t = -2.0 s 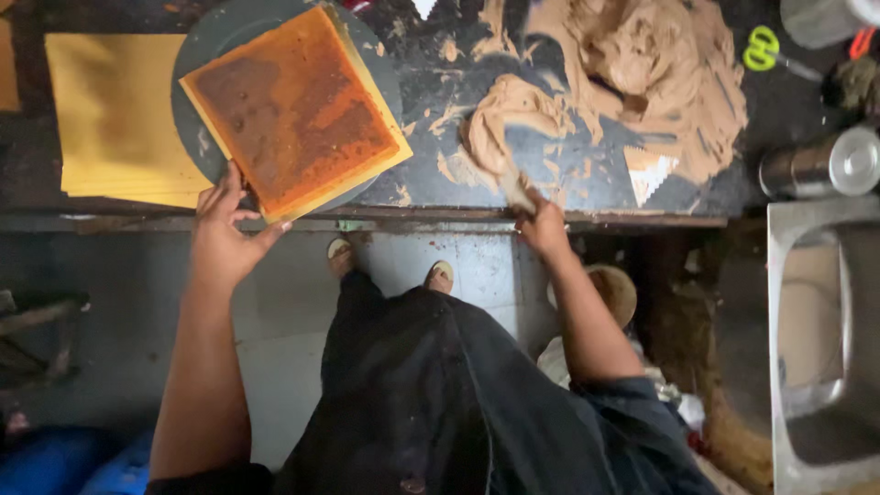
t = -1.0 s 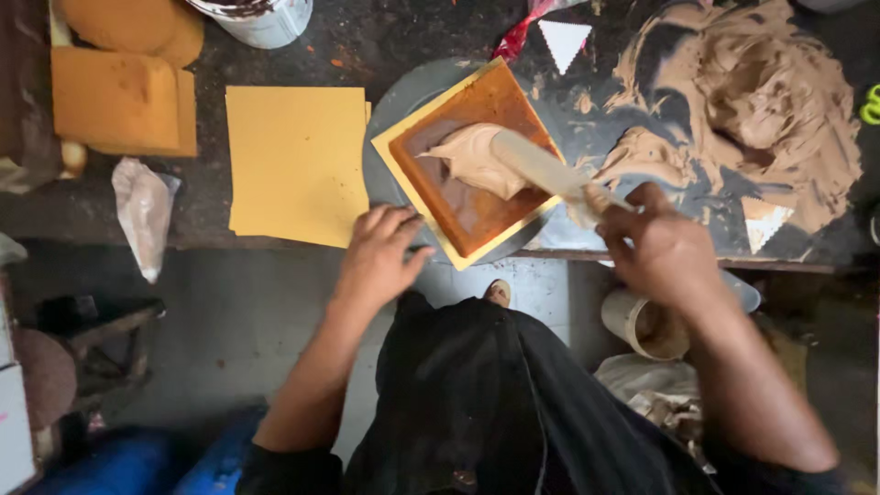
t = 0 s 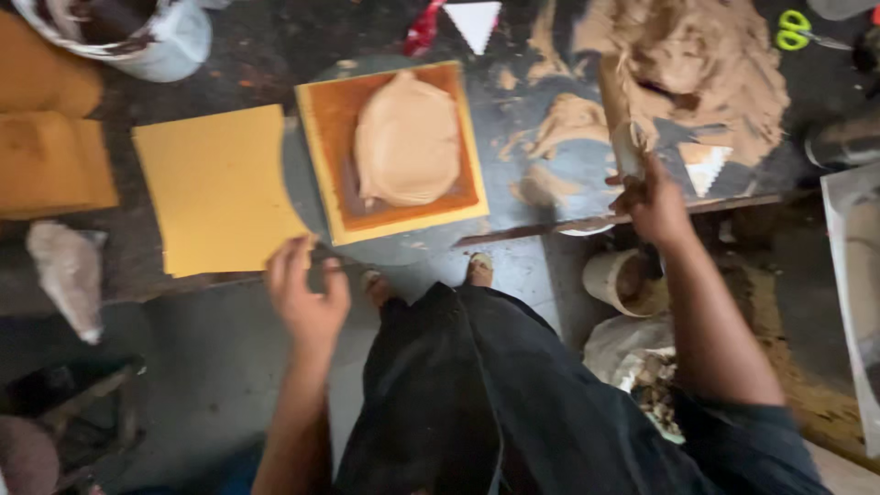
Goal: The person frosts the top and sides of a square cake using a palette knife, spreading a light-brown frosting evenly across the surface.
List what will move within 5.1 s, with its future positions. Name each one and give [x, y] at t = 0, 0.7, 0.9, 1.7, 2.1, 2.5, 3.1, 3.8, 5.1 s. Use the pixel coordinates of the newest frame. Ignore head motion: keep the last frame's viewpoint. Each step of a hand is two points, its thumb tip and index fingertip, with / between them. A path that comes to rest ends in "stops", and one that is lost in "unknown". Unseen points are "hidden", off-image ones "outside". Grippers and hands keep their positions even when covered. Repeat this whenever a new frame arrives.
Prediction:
palette knife with black handle: [626, 144] [577, 249] [588, 187] [614, 232] [559, 224] [488, 189] [470, 177] [487, 165] [478, 168]
square cake on yellow board: [392, 148] [392, 152] [392, 152] [392, 152] [392, 152] [392, 152] [385, 155] [376, 158] [385, 165]
left hand: [326, 263]/[310, 239] [374, 259]/[370, 252] [367, 260]/[376, 250] [388, 248]/[370, 225] [398, 252]/[372, 230] [403, 259]/[376, 234] [407, 265]/[385, 231] [359, 275]/[345, 245] [385, 285]/[384, 253]
right hand: [629, 184]/[633, 153] [585, 257]/[567, 234] [613, 223]/[607, 209] [613, 278]/[604, 268] [569, 236]/[564, 206] [539, 225]/[521, 208] [500, 221]/[495, 210] [524, 211]/[529, 194] [515, 207]/[514, 193]

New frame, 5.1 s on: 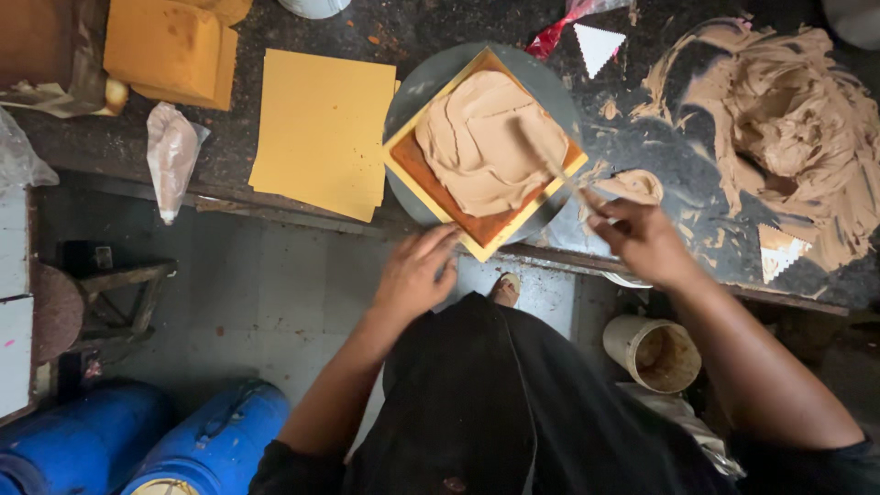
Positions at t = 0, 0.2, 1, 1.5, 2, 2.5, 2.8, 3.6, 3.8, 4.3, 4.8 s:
palette knife with black handle: [567, 179] [535, 207] [588, 201] [534, 225] [579, 183] [516, 194] [578, 132] [509, 218] [575, 138] [565, 195] [601, 148]
square cake on yellow board: [484, 151] [485, 152] [486, 158] [492, 156] [482, 138] [485, 136] [479, 134] [481, 139] [473, 141] [488, 153] [491, 152]
left hand: [450, 263]/[457, 233] [462, 265]/[471, 237] [447, 269]/[450, 243] [481, 288]/[482, 250] [422, 230]/[412, 193] [460, 257]/[457, 225] [468, 273]/[469, 244] [464, 269]/[463, 237] [473, 284]/[477, 251] [460, 271]/[458, 243] [488, 294]/[493, 273]
right hand: [593, 224]/[594, 212] [562, 245]/[563, 234] [606, 248]/[608, 229] [562, 264]/[564, 258] [592, 226]/[602, 228] [540, 234]/[542, 228] [587, 191]/[588, 184] [531, 259]/[535, 251] [587, 191]/[591, 188] [588, 239]/[593, 237] [609, 203]/[617, 200]

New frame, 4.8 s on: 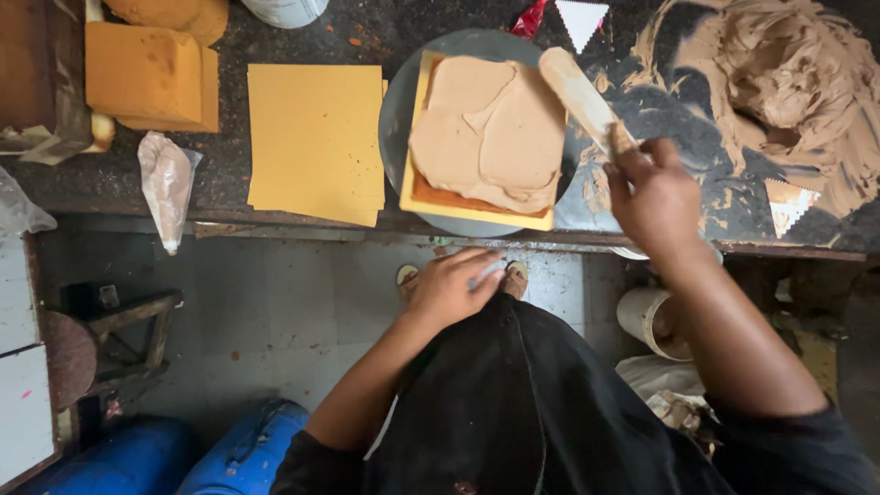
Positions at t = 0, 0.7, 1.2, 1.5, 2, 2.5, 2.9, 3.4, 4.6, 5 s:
palette knife with black handle: [598, 117] [542, 210] [578, 165] [448, 236] [731, 292] [684, 167] [725, 142] [717, 140] [589, 194] [660, 202]
square cake on yellow board: [485, 135] [494, 125] [486, 121] [484, 113] [458, 103] stops
round grey turntable: [480, 135] [481, 130] [483, 136] [481, 130] [463, 113] stops
left hand: [498, 280]/[501, 259] [490, 255]/[489, 230] [436, 225]/[428, 204] [406, 240]/[436, 246] [576, 308]/[563, 291] [604, 251]/[599, 229] [581, 263]/[569, 222] [575, 260]/[559, 225] [437, 232]/[433, 234] [437, 210]/[428, 193]
right hand: [612, 173]/[620, 168] [566, 234]/[564, 217] [595, 211]/[601, 204] [507, 266]/[484, 249] [691, 204]/[692, 190] [633, 195]/[627, 185] [711, 148]/[706, 149] [724, 121]/[712, 126] [600, 222]/[603, 224] [678, 207]/[684, 205]

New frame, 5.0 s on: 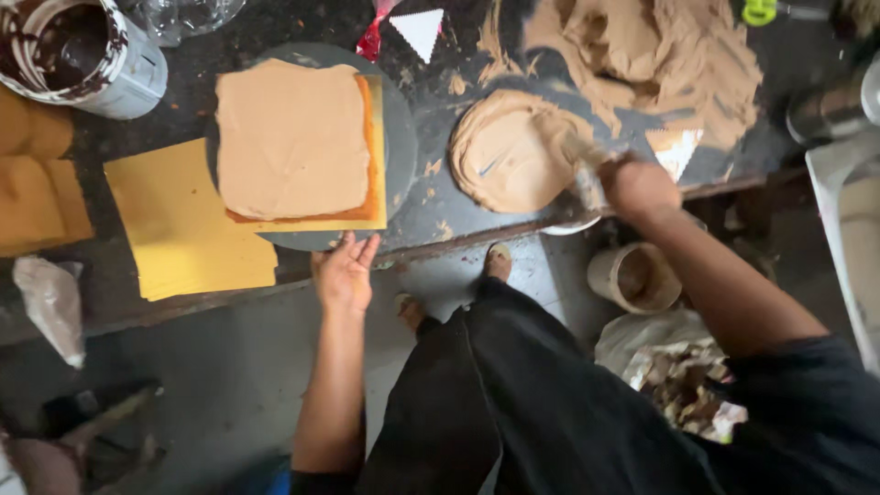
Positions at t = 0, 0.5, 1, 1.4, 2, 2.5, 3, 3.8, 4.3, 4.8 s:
palette knife with black handle: [584, 172] [554, 173] [564, 142] [523, 164] [523, 189] [580, 152] [546, 209] [475, 209] [588, 137] [513, 130]
square cake on yellow board: [297, 144] [297, 144] [297, 144] [297, 144] [297, 144] [297, 144] [297, 144] [297, 144] [319, 112] [322, 114]
round grey turntable: [312, 147] [312, 147] [312, 147] [312, 147] [312, 147] [312, 147] [312, 147] [312, 147] [336, 120] [336, 121]
left hand: [352, 237]/[341, 221] [357, 236]/[348, 224] [360, 228]/[356, 223] [372, 220]/[369, 212] [359, 217]/[357, 207] [349, 226]/[348, 228] [352, 230]/[351, 222] [345, 220]/[345, 213] stops
right hand: [600, 173]/[608, 170] [598, 203]/[594, 192] [577, 168]/[577, 165] [523, 190]/[527, 181] [548, 192]/[549, 192] [581, 177]/[577, 175] [581, 238]/[561, 214] [488, 242]/[489, 209] [624, 179]/[617, 171] [525, 161]/[529, 156]

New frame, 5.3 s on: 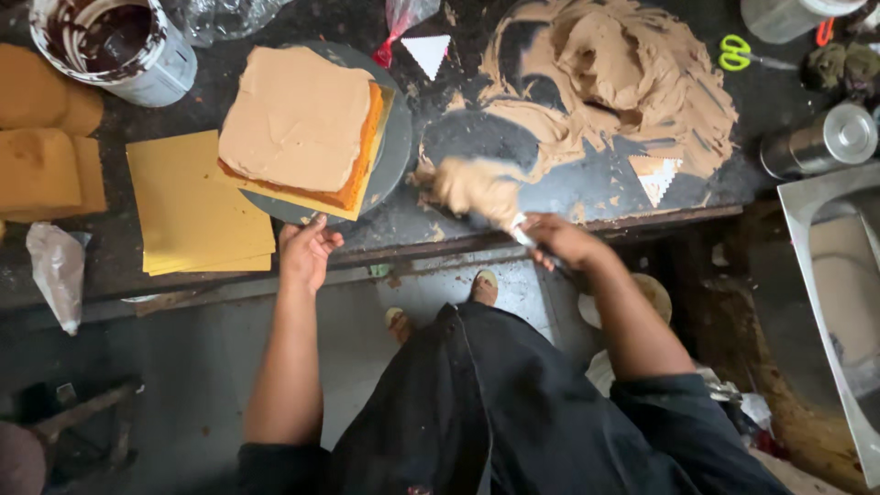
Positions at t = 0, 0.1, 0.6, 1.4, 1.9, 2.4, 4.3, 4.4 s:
palette knife with black handle: [512, 227] [537, 189] [528, 179] [490, 173] [465, 262] [501, 187] [516, 119] [624, 127]
square cake on yellow board: [301, 127] [301, 127] [301, 127] [301, 127] [293, 120] [290, 128] [285, 134] [285, 134]
left hand: [320, 219]/[317, 211] [319, 215]/[318, 211] [321, 217]/[320, 213] [322, 219]/[322, 219] [313, 214]/[309, 218] [318, 218]/[316, 221] [486, 220]/[476, 221] [532, 230]/[516, 234]
right hand: [527, 230]/[517, 231] [556, 209]/[548, 218] [551, 213]/[554, 211] [491, 209]/[498, 207] [479, 277]/[473, 285] [521, 224]/[523, 219] [493, 188]/[487, 182] [590, 164]/[581, 159]

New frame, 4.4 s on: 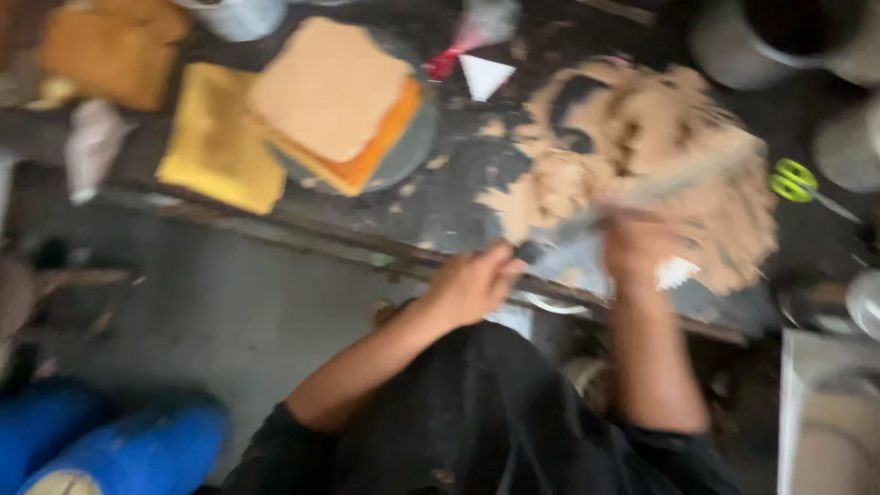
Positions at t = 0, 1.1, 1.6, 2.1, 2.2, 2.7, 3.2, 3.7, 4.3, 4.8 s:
palette knife with black handle: [633, 199] [517, 183] [482, 184] [532, 194] [551, 180] [543, 248] [592, 100] [592, 258] [538, 238] [370, 160]
square cake on yellow board: [334, 99] [334, 99] [334, 99] [334, 99] [334, 99] [334, 99] [334, 99] [334, 99] [310, 118] [280, 90]
round grey turntable: [349, 113] [349, 113] [349, 113] [349, 113] [349, 113] [349, 113] [349, 113] [349, 113] [324, 123] [292, 109]
left hand: [511, 265]/[497, 265] [433, 243]/[428, 225] [426, 238]/[427, 253] [461, 248]/[466, 265] [466, 243]/[474, 256] [465, 274]/[459, 256] [562, 178]/[551, 161] [425, 208]/[415, 196] [346, 197]/[270, 182] [326, 190]/[258, 146]
right hand: [601, 228]/[595, 220] [479, 247]/[478, 179] [487, 269]/[496, 207] [547, 217]/[535, 192] [536, 213]/[532, 197] [688, 230]/[692, 223] unknown

